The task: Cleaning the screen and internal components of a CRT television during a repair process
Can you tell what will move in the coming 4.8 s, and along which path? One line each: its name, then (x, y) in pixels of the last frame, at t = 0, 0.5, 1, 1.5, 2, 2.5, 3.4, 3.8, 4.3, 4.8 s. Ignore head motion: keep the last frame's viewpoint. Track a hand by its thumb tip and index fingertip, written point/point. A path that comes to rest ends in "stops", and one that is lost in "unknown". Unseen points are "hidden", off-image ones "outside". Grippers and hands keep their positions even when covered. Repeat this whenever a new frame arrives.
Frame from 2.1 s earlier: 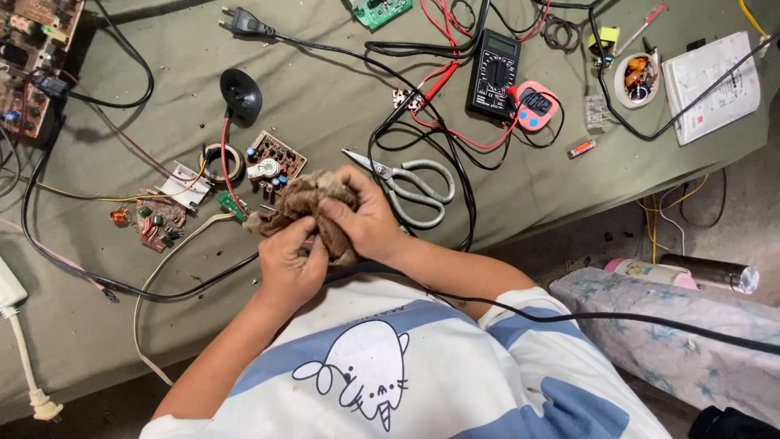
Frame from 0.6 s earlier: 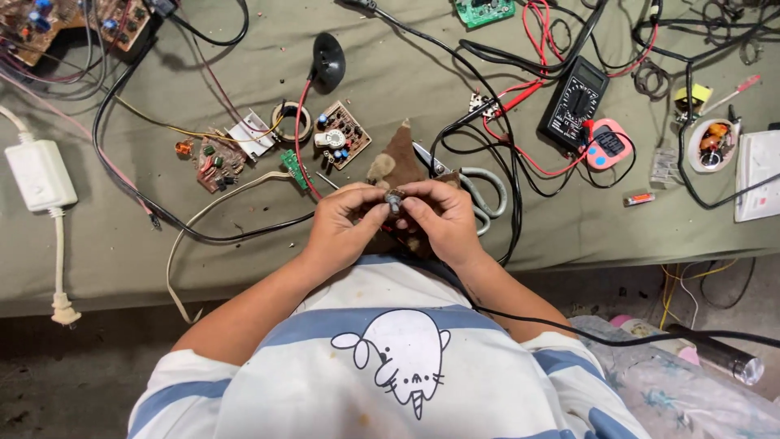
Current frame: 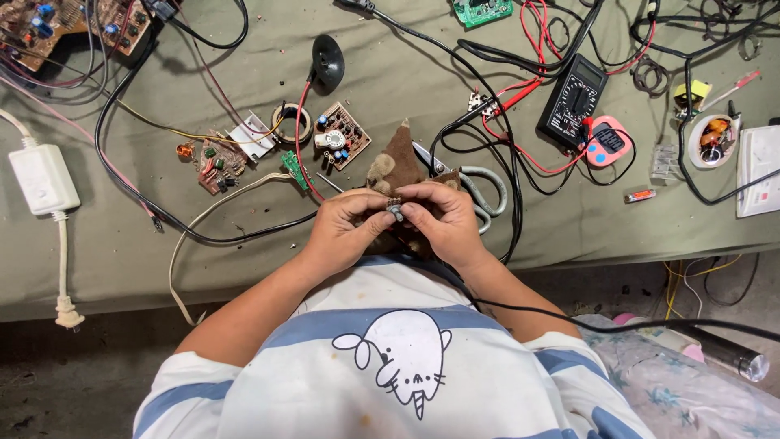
small metal component: (395, 209) (392, 210) (315, 214) (314, 206) (318, 210) hidden hidden hidden hidden hidden
circuit board with yellow transformer: (691, 96) (691, 96) (691, 96) (731, 95) (535, 131) (369, 222) (345, 224) (339, 218) (354, 211) (356, 222)
left hand: (395, 212)/(396, 208) (388, 213)/(389, 209) (314, 221)/(313, 207) (314, 215)/(310, 201) (314, 208)/(306, 189) (357, 232)/(348, 190) (326, 229)/(338, 203) (314, 222)/(340, 199) (359, 235)/(339, 201) (365, 233)/(353, 196)
right hand: (403, 204)/(401, 192) (399, 204)/(395, 189) (739, 84)/(741, 78) (722, 97)/(730, 102) (539, 132)/(533, 125) (382, 196)/(365, 197) (414, 192)/(401, 184) (415, 191)/(403, 182) (386, 226)/(384, 214) (377, 223)/(381, 213)

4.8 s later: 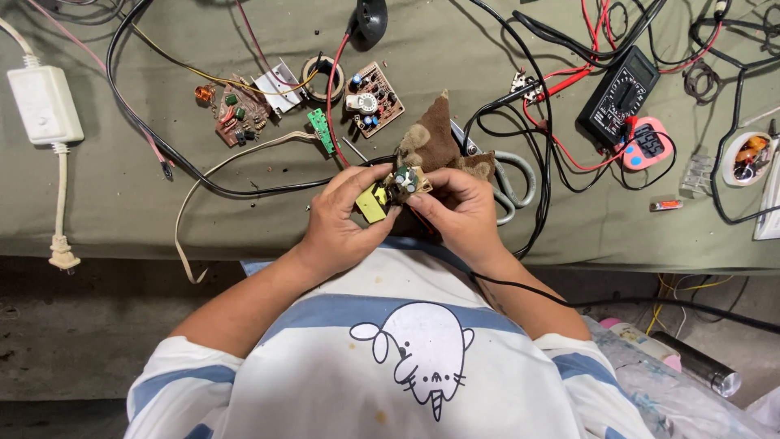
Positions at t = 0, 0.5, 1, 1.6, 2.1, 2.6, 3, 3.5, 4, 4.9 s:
circuit board with yellow transformer: (392, 191) (391, 206) (399, 218) (395, 210) (386, 201) (349, 179) (351, 159) (334, 176) (340, 168) (316, 138)
grey-handled scissors: (509, 178) (509, 178) (509, 178) (509, 178) (509, 178) (509, 178) (499, 168) (508, 195) (552, 202) (540, 195)
left hand: (397, 205)/(392, 163) (397, 219)/(395, 177) (409, 224)/(420, 200) (404, 216)/(409, 192) (394, 206)/(397, 185) (334, 152)/(355, 151) (362, 196)/(337, 122) (317, 219)/(335, 123) (352, 209)/(332, 118) (268, 131)/(298, 100)
right hand: (408, 196)/(414, 187) (412, 202)/(425, 201) (415, 210)/(422, 214) (408, 208)/(413, 209) (403, 200)/(406, 200) (490, 166)/(499, 155) (496, 199)/(507, 164) (508, 214)/(525, 180) (533, 224)/(532, 185) (517, 206)/(574, 138)

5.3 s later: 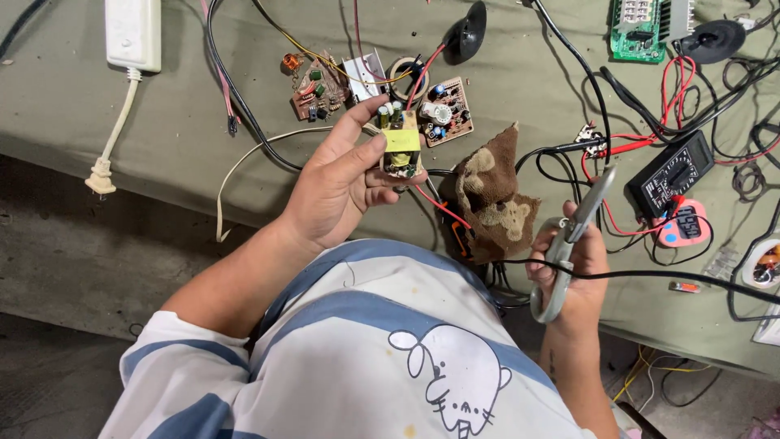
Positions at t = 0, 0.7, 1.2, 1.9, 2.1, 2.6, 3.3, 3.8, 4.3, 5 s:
circuit board with yellow transformer: (400, 141) (432, 208) (433, 218) (437, 221) (437, 218) (434, 211) (442, 207) (440, 204) (439, 213) (436, 223)
grey-handled scissors: (569, 244) (520, 265) (499, 260) (499, 257) (500, 255) (498, 254) (495, 249) (489, 251) (494, 274) (499, 288)
left hand: (382, 142)/(385, 100) (419, 244)/(446, 155) (424, 261)/(454, 165) (428, 261)/(459, 171) (429, 259)/(455, 162) (427, 243)/(456, 155) (432, 224)/(462, 161) (438, 228)/(455, 156) (430, 253)/(452, 161) (420, 270)/(453, 175)
right hand: (541, 267)/(570, 210) (502, 267)/(510, 228) (463, 294)/(519, 229) (462, 281)/(515, 225) (469, 272)/(514, 220) (466, 271)/(510, 219) (466, 263)/(510, 215) (464, 267)/(493, 223) (471, 308)/(463, 263) (520, 354)/(465, 246)

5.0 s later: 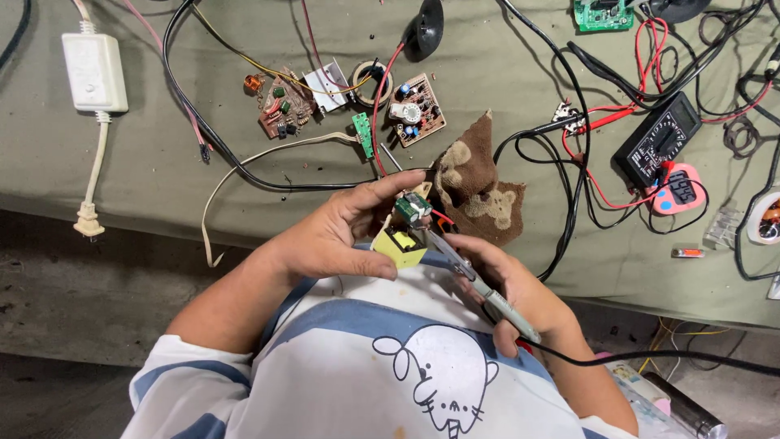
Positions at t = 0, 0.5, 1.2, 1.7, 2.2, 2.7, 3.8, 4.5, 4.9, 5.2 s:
brown patterned cloth: (478, 185) (478, 185) (502, 187) (494, 195) (558, 151) (484, 178) (480, 183) (497, 200) stops
circuit board with yellow transformer: (405, 228) (389, 203) (373, 186) (422, 229) (402, 208) (161, 72) outside outside stops
grey-handled scissors: (478, 284) (489, 225) (538, 194) stops
left hand: (393, 278)/(416, 178) (395, 223)/(413, 173) (378, 186)/(384, 177) (446, 228)/(425, 197) (408, 215)/(420, 183) (222, 87)/(172, 58) outside outside outside/(661, 436) (621, 425)/(652, 416)
right hand: (506, 348)/(446, 244) (480, 249)/(508, 194) (446, 203)/(458, 189) (468, 160)/(444, 153) (564, 148)/(563, 137) (476, 186)/(499, 169) (465, 192)/(487, 170) (277, 240)/(294, 222) (263, 232)/(269, 234) (273, 235)/(267, 232)

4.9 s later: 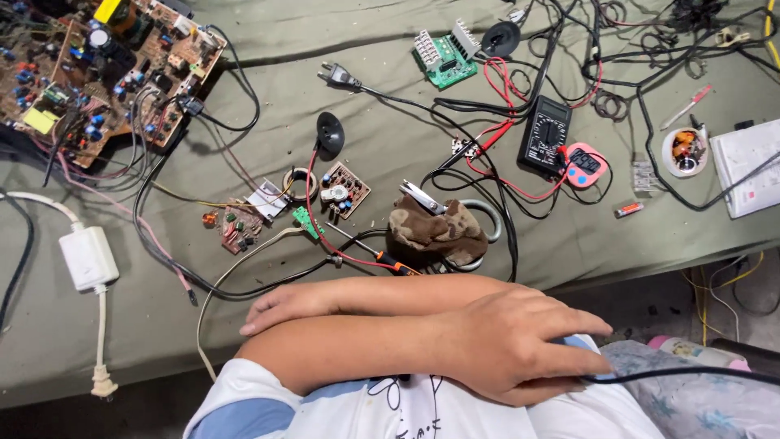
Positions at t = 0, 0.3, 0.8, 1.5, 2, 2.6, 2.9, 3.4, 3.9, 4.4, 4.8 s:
brown patterned cloth: (436, 232) (436, 232) (436, 232) (436, 232) (436, 232) (413, 229) stops
black anode cap with red wire: (329, 135) (329, 135) (329, 135) (329, 135) (329, 135) (329, 135) (314, 139) (139, 189) (144, 169) stops
small brown circuit board with orange coil: (238, 228) (238, 228) (238, 228) (238, 228) (238, 228) (238, 228) (238, 228) (238, 228) (238, 228) (246, 225) (123, 155)
left hand: (578, 381)/(602, 365) (578, 372)/(599, 353) (584, 370)/(607, 351) (581, 370)/(602, 352) (493, 327)/(507, 312) (340, 244)/(323, 252) (285, 229)/(288, 223) (90, 124)/(83, 168) (160, 164)/(155, 162) (258, 252)/(238, 195) (140, 171)/(135, 140)
right hand: (249, 331)/(257, 333) (255, 329)/(252, 331) (263, 334)/(280, 331) (258, 329)/(277, 333) (306, 296)/(313, 300) (424, 229)/(430, 229) (425, 223)/(431, 228) stops

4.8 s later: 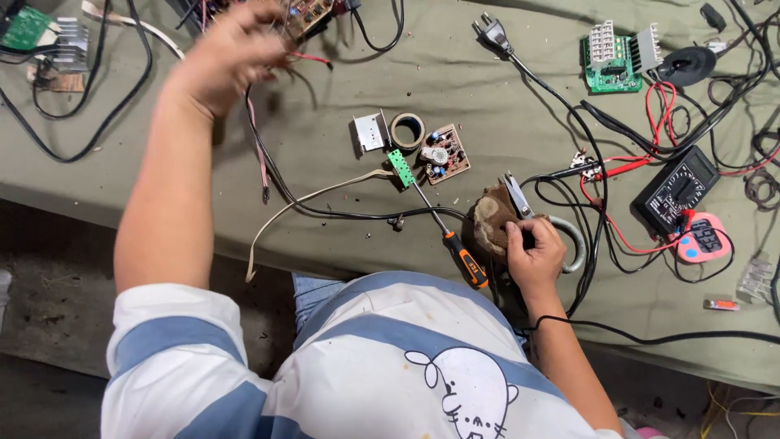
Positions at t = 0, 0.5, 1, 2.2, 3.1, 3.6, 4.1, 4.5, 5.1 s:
brown patterned cloth: (495, 219) (494, 222) (491, 222) (500, 218) (501, 207) (508, 215) (510, 216) (522, 217) (530, 217)
small brown circuit board with orange coil: (271, 27) hidden hidden outside stops
small green board with beige cable: (401, 168) (401, 168) hidden (437, 193) (439, 221) outside outside hidden hidden
left hand: (281, 50)/(285, 16) outside (389, 194)/(410, 168) (446, 200)/(447, 204) (450, 242)/(460, 212) outside outside (529, 59)/(546, 22) (579, 69)/(587, 58)
right hand: (513, 223)/(517, 234) (510, 220)/(513, 232) (508, 221)/(510, 231) (522, 228)/(526, 225) (508, 221)/(520, 210) (497, 225)/(514, 212) (490, 227)/(509, 211) (492, 222)/(513, 208) (499, 225)/(519, 212)

